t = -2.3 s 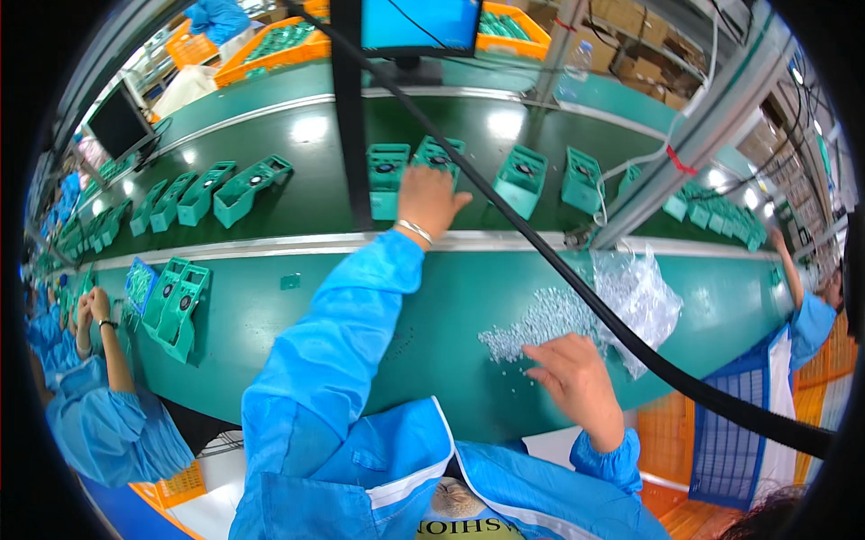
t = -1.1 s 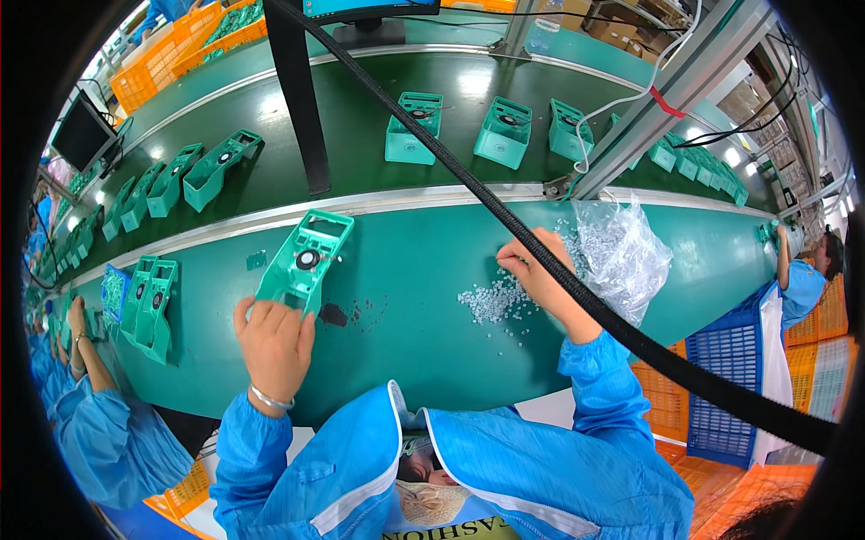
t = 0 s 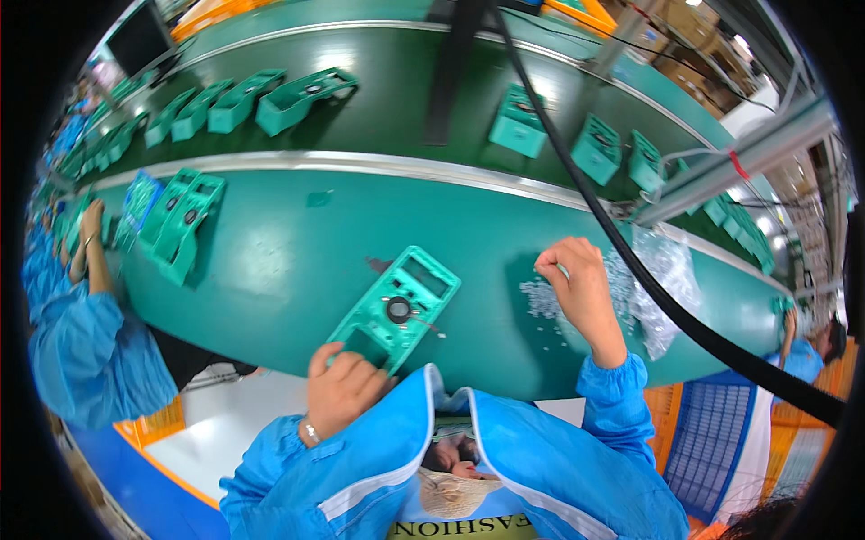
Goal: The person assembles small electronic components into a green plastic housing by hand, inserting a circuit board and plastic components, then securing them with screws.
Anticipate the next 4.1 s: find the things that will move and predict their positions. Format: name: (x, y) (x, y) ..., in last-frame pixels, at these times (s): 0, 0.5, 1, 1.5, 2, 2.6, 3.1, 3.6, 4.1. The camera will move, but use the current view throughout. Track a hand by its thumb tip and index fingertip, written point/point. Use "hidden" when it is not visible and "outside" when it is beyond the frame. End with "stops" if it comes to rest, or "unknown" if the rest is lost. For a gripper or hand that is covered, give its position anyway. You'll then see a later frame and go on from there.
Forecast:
green plastic housing with speaker: (395, 313) (405, 332) (407, 327) (424, 321) (405, 321) (387, 308) stops
left hand: (382, 381)/(378, 374) (399, 389)/(401, 381) (407, 386)/(405, 379) (436, 365)/(427, 360) (413, 379)/(408, 372) (371, 379)/(369, 370) (372, 382)/(372, 371) (379, 377)/(376, 372) (368, 379)/(367, 373)
right hand: (538, 268)/(539, 268) (417, 284)/(418, 282) (417, 281)/(418, 279) (427, 287)/(429, 280) (420, 311)/(415, 290) (559, 271)/(561, 267) (559, 271)/(557, 270) (562, 267)/(563, 266) (556, 272)/(556, 269)

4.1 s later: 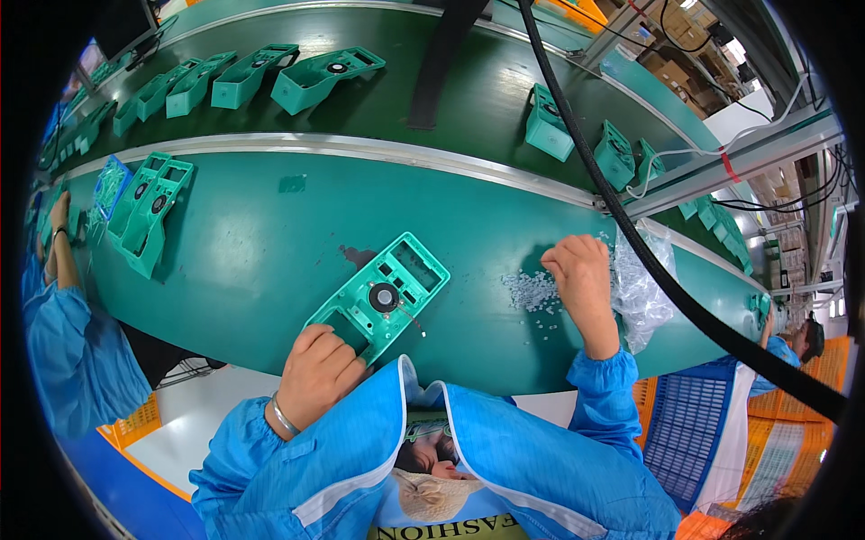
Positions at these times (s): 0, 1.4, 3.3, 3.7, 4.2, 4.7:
green plastic housing with speaker: (380, 301) (360, 308) (367, 292) (364, 291) (356, 295) (354, 300)
left hand: (357, 374)/(356, 367) (361, 366)/(359, 363) (346, 361)/(339, 359) stops
right hand: (548, 265)/(548, 262) (407, 322)/(407, 318) (481, 258)/(484, 252) (481, 253)/(478, 252) (398, 319)/(391, 310) (400, 319)/(394, 315)

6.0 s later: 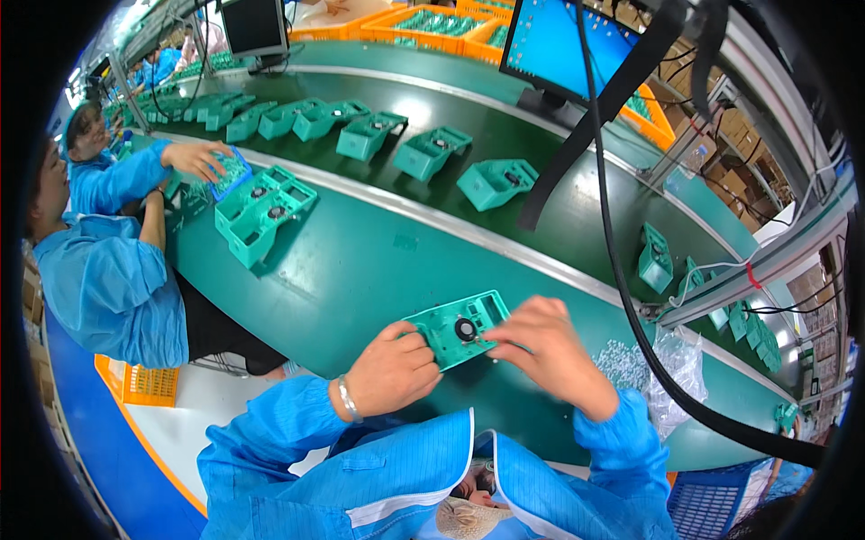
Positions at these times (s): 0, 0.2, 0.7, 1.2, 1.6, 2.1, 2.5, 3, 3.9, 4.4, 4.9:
green plastic housing with speaker: (457, 331) (538, 283) (583, 219) stops
green plastic housing with speaker: (497, 182) (497, 182) (497, 182) (501, 182) (462, 217) (397, 296) (403, 301) (426, 329) (437, 345) (431, 351) (431, 340)
green plastic housing with speaker: (432, 151) (432, 151) (432, 151) (430, 157) (445, 182) (353, 236) (345, 241) stops
left hand: (438, 380)/(427, 377) (521, 317)/(509, 314) (527, 183)/(513, 168) (466, 172)/(461, 168) (425, 200)/(412, 192) (347, 298)/(342, 284) (380, 345)/(378, 334) (405, 377)/(406, 366) (435, 393)/(434, 382) (439, 397)/(436, 392) (432, 394)/(428, 385)
right hand: (497, 360)/(493, 343) (571, 392)/(575, 378) unknown

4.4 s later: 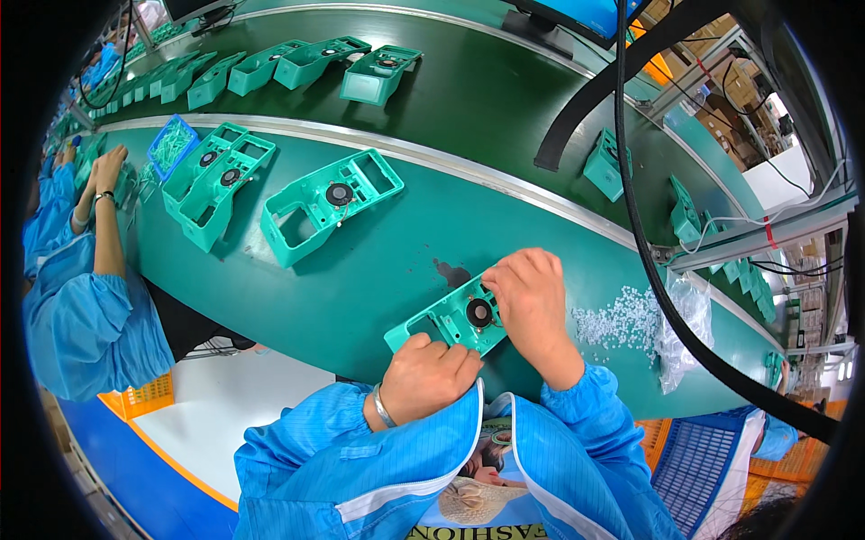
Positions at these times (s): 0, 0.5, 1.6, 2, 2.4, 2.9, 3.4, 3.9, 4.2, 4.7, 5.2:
green plastic housing with speaker: (457, 320) (445, 304) (452, 303) (454, 302) (452, 303) (457, 302) stops
clear plastic bag of small parts: (684, 328) (684, 328) (686, 327) (678, 330) (672, 335) (672, 335) (662, 336) (663, 343) (657, 331) (658, 312) (669, 310)
left hand: (467, 367)/(464, 363) (458, 364)/(454, 356) (444, 358)/(436, 353) (445, 356)/(436, 352) (445, 359)/(436, 348) (647, 328)/(647, 322) (659, 311)/(661, 301) (673, 319)/(671, 308) (663, 288)/(664, 290) (655, 235)/(663, 239) (397, 37)/(404, 32)
right hand: (491, 286)/(491, 279) (475, 310)/(470, 286) (646, 303)/(660, 297) (655, 298)/(656, 292) (672, 290)/(667, 286) (670, 294)/(667, 290) (686, 323)/(696, 314) (691, 320)/(688, 316) (687, 316)/(685, 311) (690, 309)/(691, 302) (680, 299)/(689, 285)

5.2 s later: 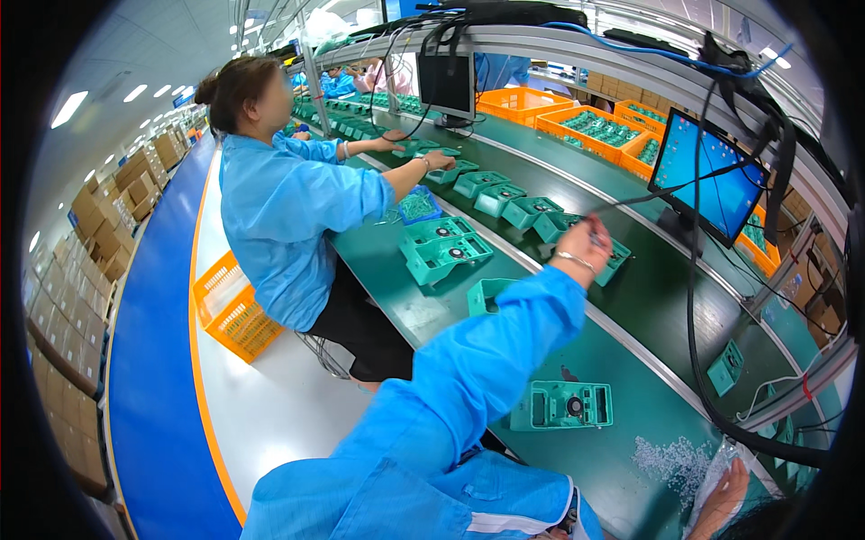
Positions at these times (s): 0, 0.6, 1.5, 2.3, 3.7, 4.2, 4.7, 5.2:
green plastic housing with speaker: (611, 261) (611, 261) (611, 261) (611, 261) (611, 261) (611, 261) (611, 261) (631, 293)
green plastic housing with speaker: (560, 225) (560, 225) (560, 225) (560, 225) (560, 225) (560, 225) (560, 225) (599, 273)
green plastic housing with speaker: (531, 212) (531, 212) (531, 212) (531, 212) (531, 212) (531, 212) (555, 224) (546, 228)
green plastic housing with speaker: (500, 198) (500, 198) (500, 198) (500, 198) (500, 198) (500, 198) (512, 213) (517, 211)
clear plastic bag of small parts: (716, 486) (721, 469) stops
left hand: (585, 214)/(590, 212) (410, 152)/(414, 151) (325, 160)/(333, 168) (305, 165)/(312, 172) (389, 168)/(388, 162) (511, 228)/(513, 204) (549, 251)/(561, 224) (539, 257)/(532, 239)
right hand: (729, 474)/(741, 461) (624, 389)/(623, 384) (609, 435)/(615, 431) (624, 435)/(633, 436) (623, 323)/(625, 321) (618, 323)/(625, 302) (586, 285)/(595, 250) (599, 304)/(603, 296)

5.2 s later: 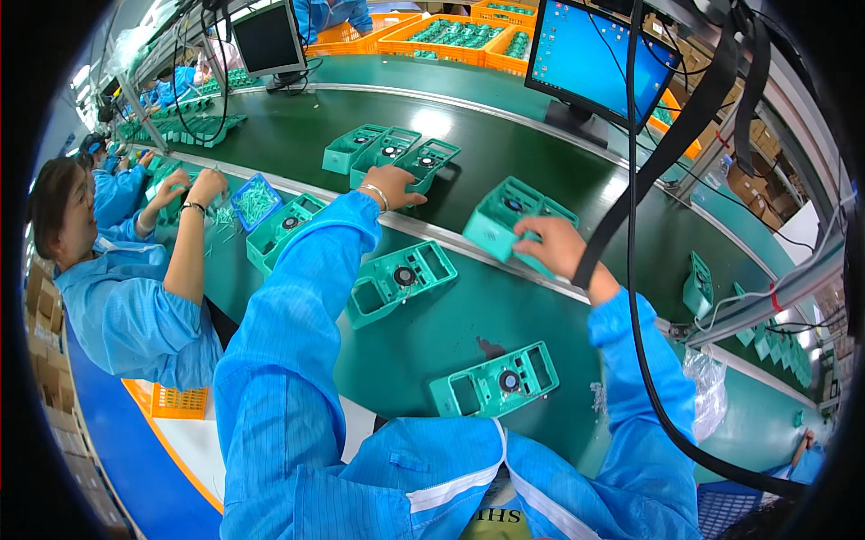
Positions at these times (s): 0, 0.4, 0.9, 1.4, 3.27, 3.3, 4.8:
green plastic housing with speaker: (496, 382) (496, 382) (496, 382) (496, 387) (582, 354) (581, 355) (572, 355)
green plastic housing with speaker: (551, 232) (547, 291) (525, 281) (541, 289) (525, 319) stops
green plastic housing with speaker: (503, 219) (489, 297) (458, 308) stops
green plastic housing with speaker: (423, 166) (420, 205) (397, 236) (402, 248) stops
green plastic housing with speaker: (383, 157) (379, 190) (363, 213) (374, 213) stops
left hand: (424, 204)/(410, 184) (416, 243)/(402, 217) (386, 275)/(374, 256) (470, 437)/(472, 411) (549, 414)/(558, 402) stops
right hand: (512, 250)/(515, 236) (502, 333)/(505, 317) (481, 314)/(474, 293) (495, 306)/(492, 280) (617, 388)/(621, 385) (616, 387)/(619, 385) (608, 378)/(610, 376)

